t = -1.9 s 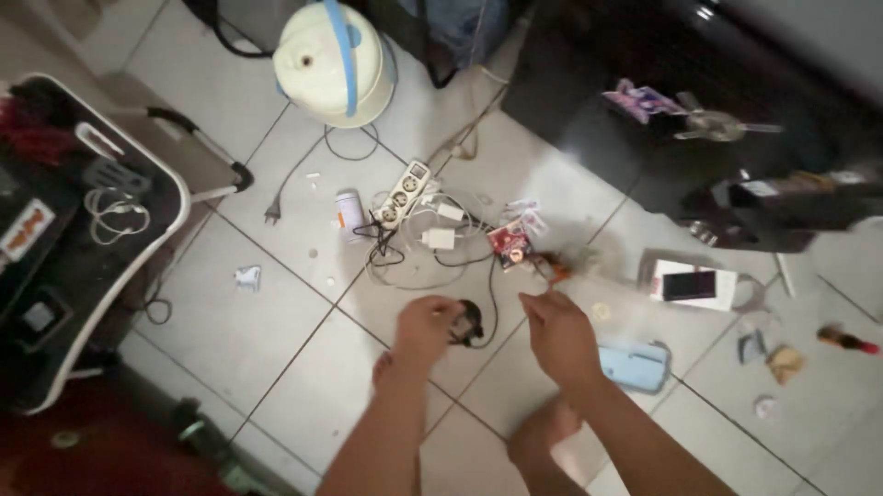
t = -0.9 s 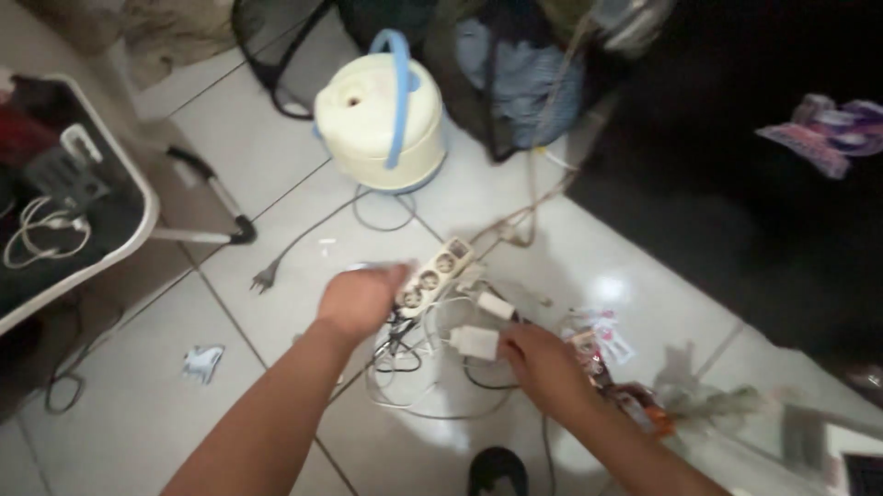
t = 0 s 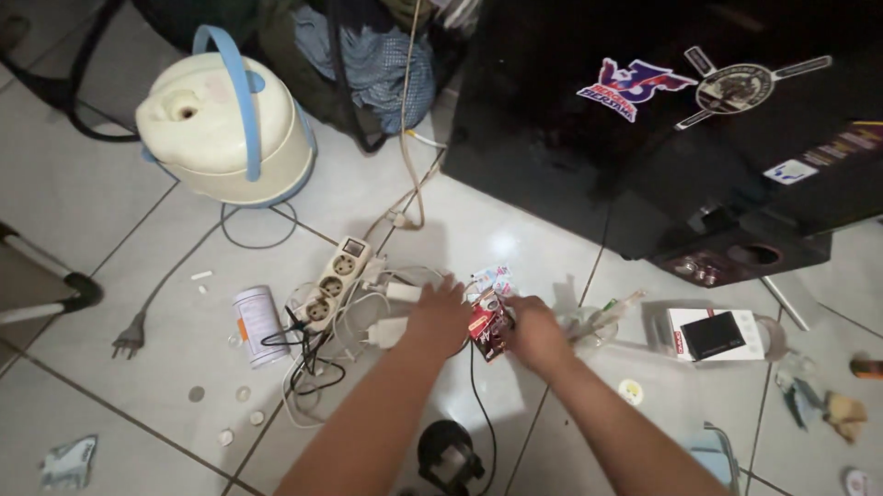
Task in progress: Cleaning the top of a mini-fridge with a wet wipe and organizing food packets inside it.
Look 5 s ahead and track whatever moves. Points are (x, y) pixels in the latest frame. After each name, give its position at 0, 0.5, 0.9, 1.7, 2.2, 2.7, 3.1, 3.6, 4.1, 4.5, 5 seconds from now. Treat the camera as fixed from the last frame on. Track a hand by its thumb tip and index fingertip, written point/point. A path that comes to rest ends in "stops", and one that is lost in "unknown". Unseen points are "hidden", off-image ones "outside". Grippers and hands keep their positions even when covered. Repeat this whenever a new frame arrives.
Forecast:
bunch of red, orange and white food packets: (487, 325) (489, 310) (511, 273) (480, 336) (479, 307) (496, 283) (502, 303) (496, 287) (495, 295) (513, 289) (542, 364)
small white and pink sachets: (490, 285) (490, 285) (490, 285) (490, 285) (490, 285) (490, 285) (490, 285) hidden hidden hidden (534, 316)
left hand: (463, 319)/(461, 311) (452, 327)/(454, 313) (440, 314)/(433, 313) (462, 325)/(456, 309) (452, 295)/(448, 289) (457, 302)/(463, 277) (472, 308)/(485, 292) (465, 309)/(471, 296) (457, 313)/(457, 305) (467, 313)/(472, 293) (485, 326)/(486, 328)
right hand: (502, 331)/(507, 307) (488, 329)/(503, 294) (516, 282)/(522, 279) (481, 346)/(486, 330) (468, 316)/(475, 305) (479, 304)/(513, 278) (508, 313)/(517, 300) (505, 301)/(503, 284) (500, 314)/(507, 296) (509, 299)/(525, 280) (548, 405)/(548, 386)

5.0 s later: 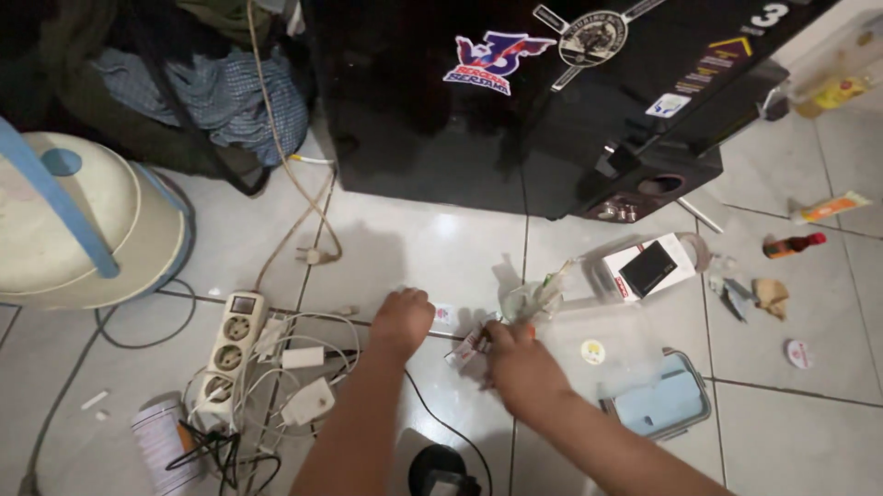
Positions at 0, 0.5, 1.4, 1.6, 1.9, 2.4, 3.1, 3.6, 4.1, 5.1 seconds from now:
bunch of red, orange and white food packets: (476, 350) (477, 343) (493, 396) (498, 408) (496, 412) (513, 386) (505, 392) (533, 289) (533, 205) (540, 198)
small white and pink sachets: (443, 318) (451, 356) (480, 358) (473, 348) (473, 321) (502, 336) (471, 328) (478, 224) (559, 151) (587, 138)
left hand: (421, 315)/(423, 316) (433, 332)/(433, 331) (464, 354)/(458, 339) (456, 337)/(454, 335) (479, 335)/(471, 321) (496, 345)/(478, 323) (461, 331)/(450, 319) (475, 219)/(472, 206) (508, 201)/(487, 190) (515, 167)/(465, 129)
right hand: (498, 379)/(494, 359) (473, 356)/(484, 339) (490, 412)/(500, 380) (497, 420)/(510, 376) (497, 428)/(510, 377) (514, 408)/(522, 362) (505, 405)/(519, 367) (535, 283)/(537, 265) (523, 183)/(505, 172) (533, 181)/(501, 190)

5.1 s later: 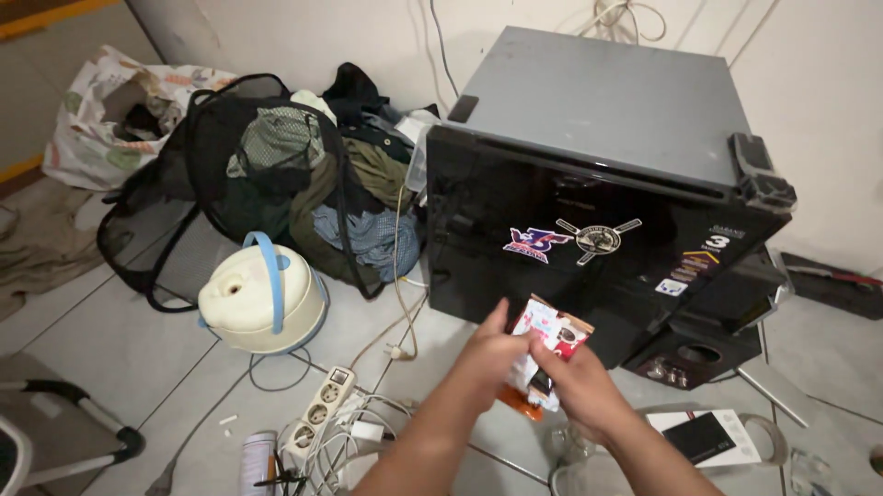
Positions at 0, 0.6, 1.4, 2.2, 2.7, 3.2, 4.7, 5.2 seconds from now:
bunch of red, orange and white food packets: (546, 353) (527, 334) (535, 333) (536, 331) (564, 326) (570, 331) hidden (646, 215)
small white and pink sachets: (539, 328) (531, 306) (539, 306) (539, 308) (576, 300) (583, 306) hidden hidden
black mini-fridge door: (579, 241) (576, 246) (565, 246) (572, 278) (551, 290) (551, 290) (592, 349) (608, 368)
left hand: (528, 329)/(505, 297) (436, 143)/(412, 132) (432, 121)/(423, 127) (391, 153)/(402, 154) (198, 189)/(333, 147) (345, 233)/(340, 178) (442, 373)/(493, 340) (485, 375)/(534, 325)
right hand: (538, 341)/(521, 342) (522, 327)/(511, 328) (531, 327)/(518, 327) (531, 331)/(519, 325) (565, 325)/(556, 304) (571, 325)/(562, 303) unknown

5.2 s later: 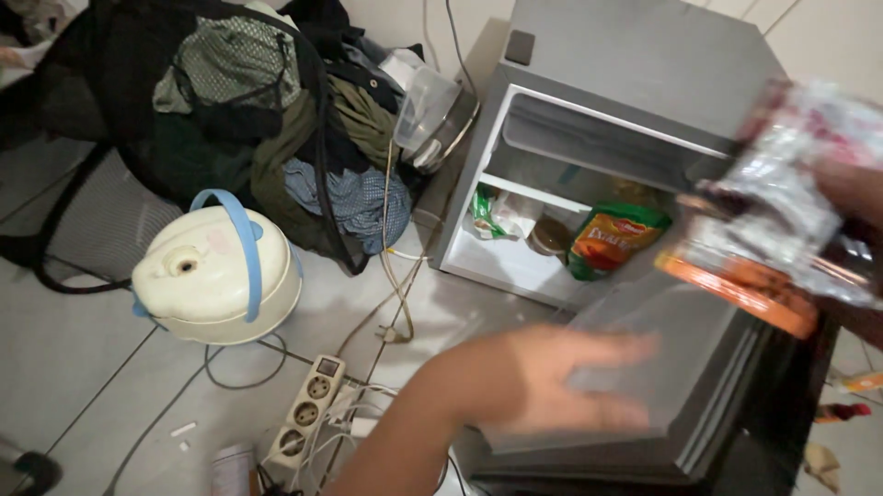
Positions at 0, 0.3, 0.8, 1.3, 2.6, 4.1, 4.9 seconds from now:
bunch of red, orange and white food packets: (773, 214) (524, 156) (495, 183) (510, 160) (476, 224) (611, 370) (601, 360)
black mini-fridge door: (669, 379) (653, 367) (647, 335) (647, 335) (643, 364) (676, 380) (669, 394)
left hand: (638, 412)/(641, 338) (621, 414)/(607, 315) (509, 304)/(471, 243) (496, 304)/(466, 250) (562, 346)/(536, 303) (584, 362)/(595, 325) (462, 347)/(466, 345)
right hand: (754, 162)/(714, 151) (520, 183)/(544, 176) (516, 196)/(506, 179) (522, 180)/(514, 160) (495, 233)/(474, 221) (660, 355)/(615, 349) (593, 331)/(561, 303)

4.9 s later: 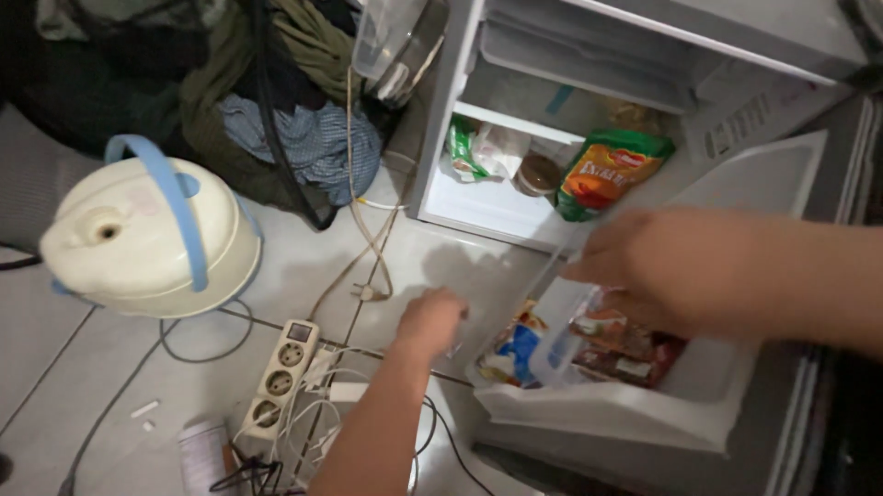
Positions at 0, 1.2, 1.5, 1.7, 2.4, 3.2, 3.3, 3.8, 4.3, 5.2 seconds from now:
bunch of red, orange and white food packets: (621, 347) (646, 391) (653, 375) (652, 373) (656, 365) (629, 370) (629, 370) hidden hidden hidden
black mini-fridge door: (683, 358) (683, 358) (683, 358) (683, 358) (683, 358) (761, 399) (755, 383) (772, 241) (697, 157) (680, 185)
left hand: (455, 317)/(460, 314) (496, 282)/(488, 268) (598, 369)/(606, 355) (588, 397)/(601, 389) (614, 372)/(622, 363) (425, 214)/(453, 177) (438, 233)/(470, 162) (503, 230)/(516, 102) (490, 273)/(490, 191) (597, 252)/(608, 170)
right hand: (611, 310)/(569, 273) (655, 371)/(633, 359) (666, 337)/(637, 324) (660, 321)/(628, 314) (682, 329)/(704, 304) outside outside/(759, 281) (571, 207)/(576, 74) (631, 290)/(661, 178) (635, 295)/(655, 202)

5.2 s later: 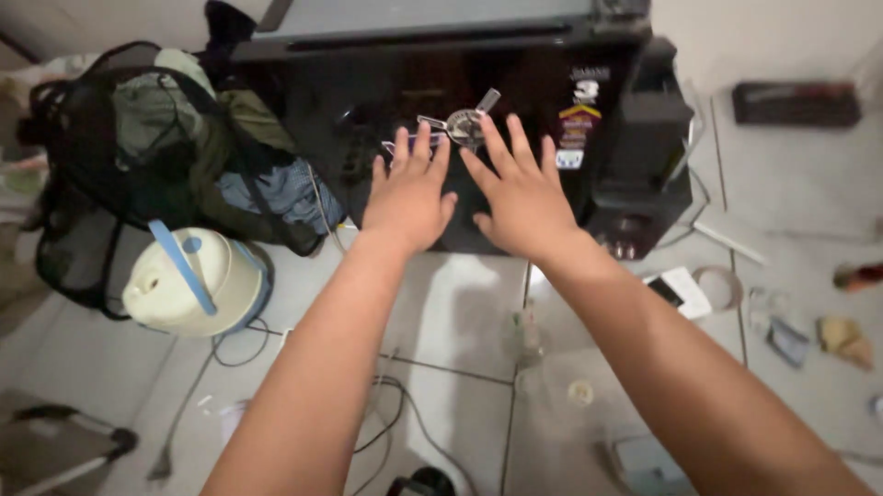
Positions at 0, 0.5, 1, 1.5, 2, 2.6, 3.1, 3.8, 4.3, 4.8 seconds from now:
black mini-fridge door: (448, 138) (446, 143) (442, 169) stops
small glass jar with toothbrushes: (524, 339) (524, 339) (524, 339) (524, 339) (524, 339) (522, 347) (497, 335) (481, 343) stops
left hand: (452, 197)/(442, 136) (442, 208)/(429, 148) (444, 217)/(440, 153) (475, 295)/(476, 265) (501, 339)/(496, 297) (502, 376)/(496, 334) (496, 356)/(485, 333) (534, 399)/(520, 419) (552, 408)/(537, 403) (547, 380)/(529, 378)
right hand: (481, 222)/(465, 151) (483, 231)/(464, 165) (485, 240)/(465, 181) (523, 300)/(509, 266) (534, 349)/(531, 278) (520, 370)/(527, 334) (496, 355)/(499, 325) (630, 372)/(651, 368) (622, 413)/(650, 420) (636, 385)/(645, 388)

